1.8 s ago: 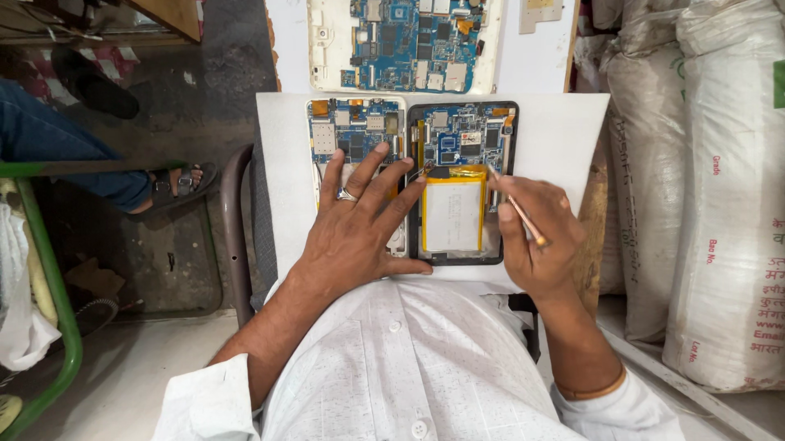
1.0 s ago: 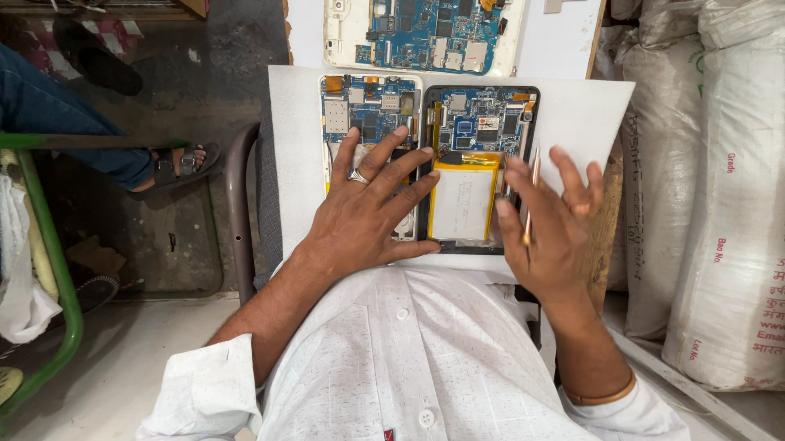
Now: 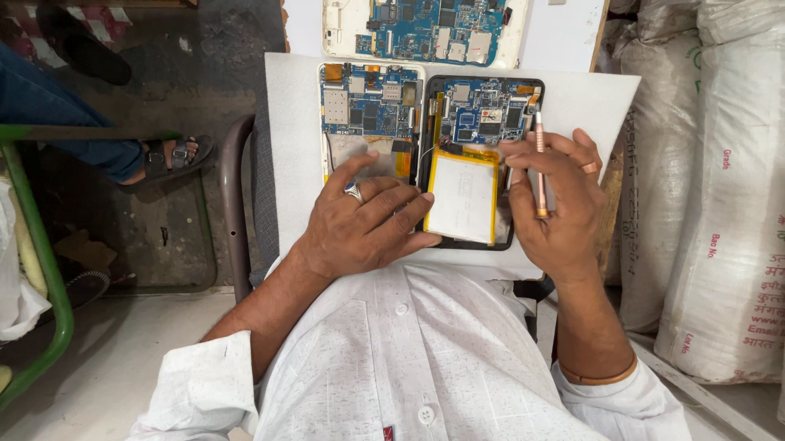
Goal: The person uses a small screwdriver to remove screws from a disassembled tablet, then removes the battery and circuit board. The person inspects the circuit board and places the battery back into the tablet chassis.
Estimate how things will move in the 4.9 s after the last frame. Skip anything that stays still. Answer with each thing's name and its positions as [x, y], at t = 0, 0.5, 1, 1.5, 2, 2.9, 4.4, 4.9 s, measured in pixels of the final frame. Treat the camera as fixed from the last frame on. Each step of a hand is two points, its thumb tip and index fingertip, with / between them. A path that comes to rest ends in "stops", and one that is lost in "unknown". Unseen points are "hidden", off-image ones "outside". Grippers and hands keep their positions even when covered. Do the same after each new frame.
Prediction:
yellow-edged silver tablet battery: [462, 196] [417, 99] [385, 137] [385, 159] [386, 159] [404, 175] stops
small copper-coloured screwdriver: [540, 162] [559, 160] [545, 159] [541, 160] [542, 160] [481, 202] [459, 192] [461, 192]
left hand: [441, 239]/[426, 203] [365, 107]/[369, 106] [352, 176]/[336, 121] [368, 190]/[349, 142] [363, 176]/[359, 150] [382, 186]/[379, 146] stops
right hand: [516, 174]/[517, 166] [520, 163]/[533, 157] [511, 160]/[520, 158] [507, 159]/[515, 155] [515, 165]/[514, 151] [467, 204]/[467, 187] [448, 196]/[446, 182] [448, 198]/[446, 182]

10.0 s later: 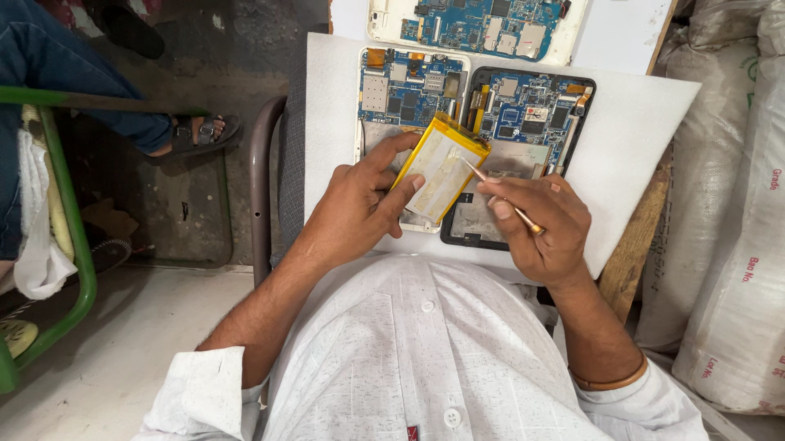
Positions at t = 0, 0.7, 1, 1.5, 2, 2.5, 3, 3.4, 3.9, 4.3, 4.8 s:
small copper-coloured screwdriver: [504, 197] [505, 198] [500, 198] [513, 171] [481, 147] [502, 177] [584, 164] [689, 194] [680, 208] [667, 221] [672, 212]
right hand: [493, 201]/[489, 189] [494, 200]/[489, 189] [492, 202]/[486, 191] [487, 184]/[489, 172] [455, 164]/[465, 154] [471, 197]/[482, 190] [569, 190]/[556, 183] [663, 200]/[658, 195] [651, 211]/[657, 199] [639, 220]/[651, 210] [646, 213]/[655, 195]

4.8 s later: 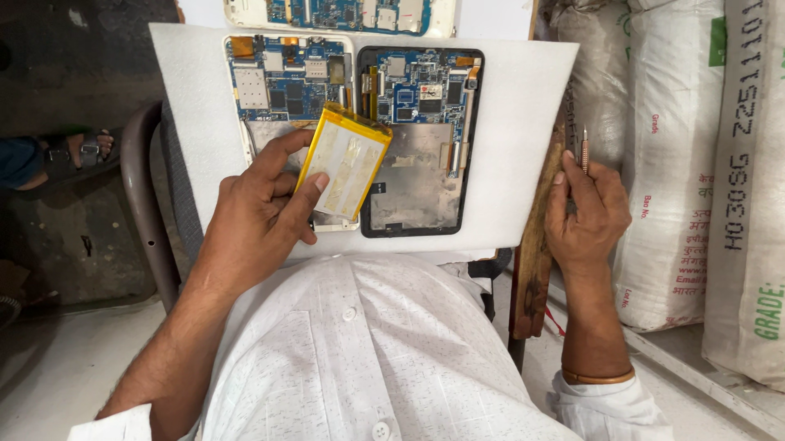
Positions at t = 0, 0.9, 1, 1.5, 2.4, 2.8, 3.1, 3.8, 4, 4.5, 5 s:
small copper-coloured screwdriver: [584, 169] [600, 173] [600, 176] [583, 158] [437, 175] [450, 169] [432, 183] [400, 215] [399, 214] [503, 163] [492, 158]
left hand: [322, 179]/[312, 137] [324, 179]/[313, 134] [323, 179]/[313, 134] [328, 182]/[318, 136] [323, 181]/[314, 135] [331, 188]/[314, 136] [342, 199]/[314, 141] [369, 221]/[364, 200] [365, 216]/[360, 203] [199, 138]/[179, 141] [174, 124]/[149, 104]
right hand: [561, 174]/[567, 155] [564, 190]/[577, 162] [564, 191]/[575, 167] [546, 171]/[557, 174] [444, 181]/[433, 156] [442, 180]/[433, 157] [422, 193]/[417, 172] [388, 217]/[383, 200] [387, 217]/[384, 199] [485, 167]/[495, 147] [480, 159]/[490, 142]

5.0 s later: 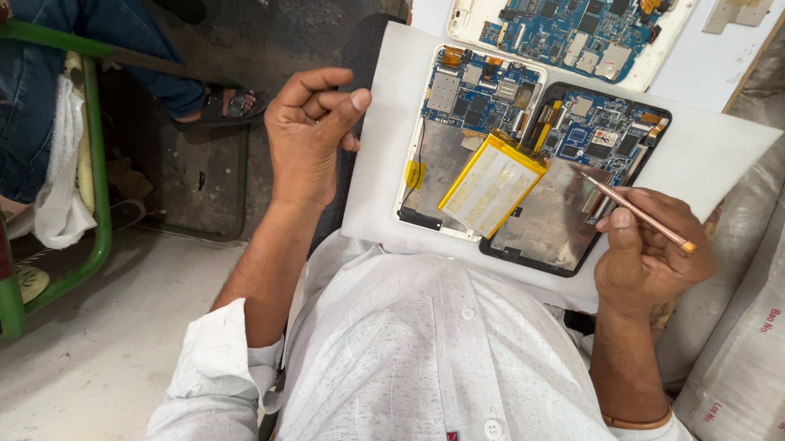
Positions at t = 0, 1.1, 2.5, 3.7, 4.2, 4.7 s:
small copper-coloured screwdriver: [638, 212] [628, 218] [524, 197] [529, 196] [533, 200] [544, 199]
left hand: [362, 100]/[348, 78] [369, 107]/[342, 59] [466, 241]/[470, 171] [468, 242]/[468, 175] [469, 242]/[464, 175] [471, 176]/[471, 172]
right hand: [625, 210]/[639, 197] [613, 209]/[622, 206] [515, 196]/[512, 184] [520, 196]/[521, 185] [524, 199]/[522, 188] [534, 195]/[537, 182]

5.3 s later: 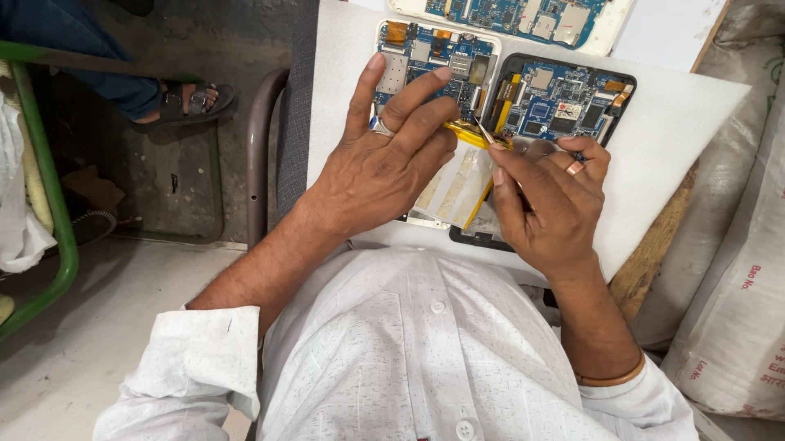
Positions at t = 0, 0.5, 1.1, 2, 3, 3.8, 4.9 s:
small copper-coloured screwdriver: [505, 164] [498, 166] [492, 162] [493, 161] [496, 160] [507, 161] [499, 187]
left hand: [445, 154]/[440, 149] [447, 157]/[435, 154] [441, 167]/[430, 165] [384, 206]/[379, 202] [323, 150]/[322, 121] [432, 233]/[428, 182] [437, 233]/[425, 174]
right hand: [499, 168]/[494, 150] [480, 177]/[479, 158] [488, 176]/[470, 150] [488, 177]/[471, 153] [493, 178]/[474, 156] [499, 181]/[489, 153] [493, 189]/[492, 172]

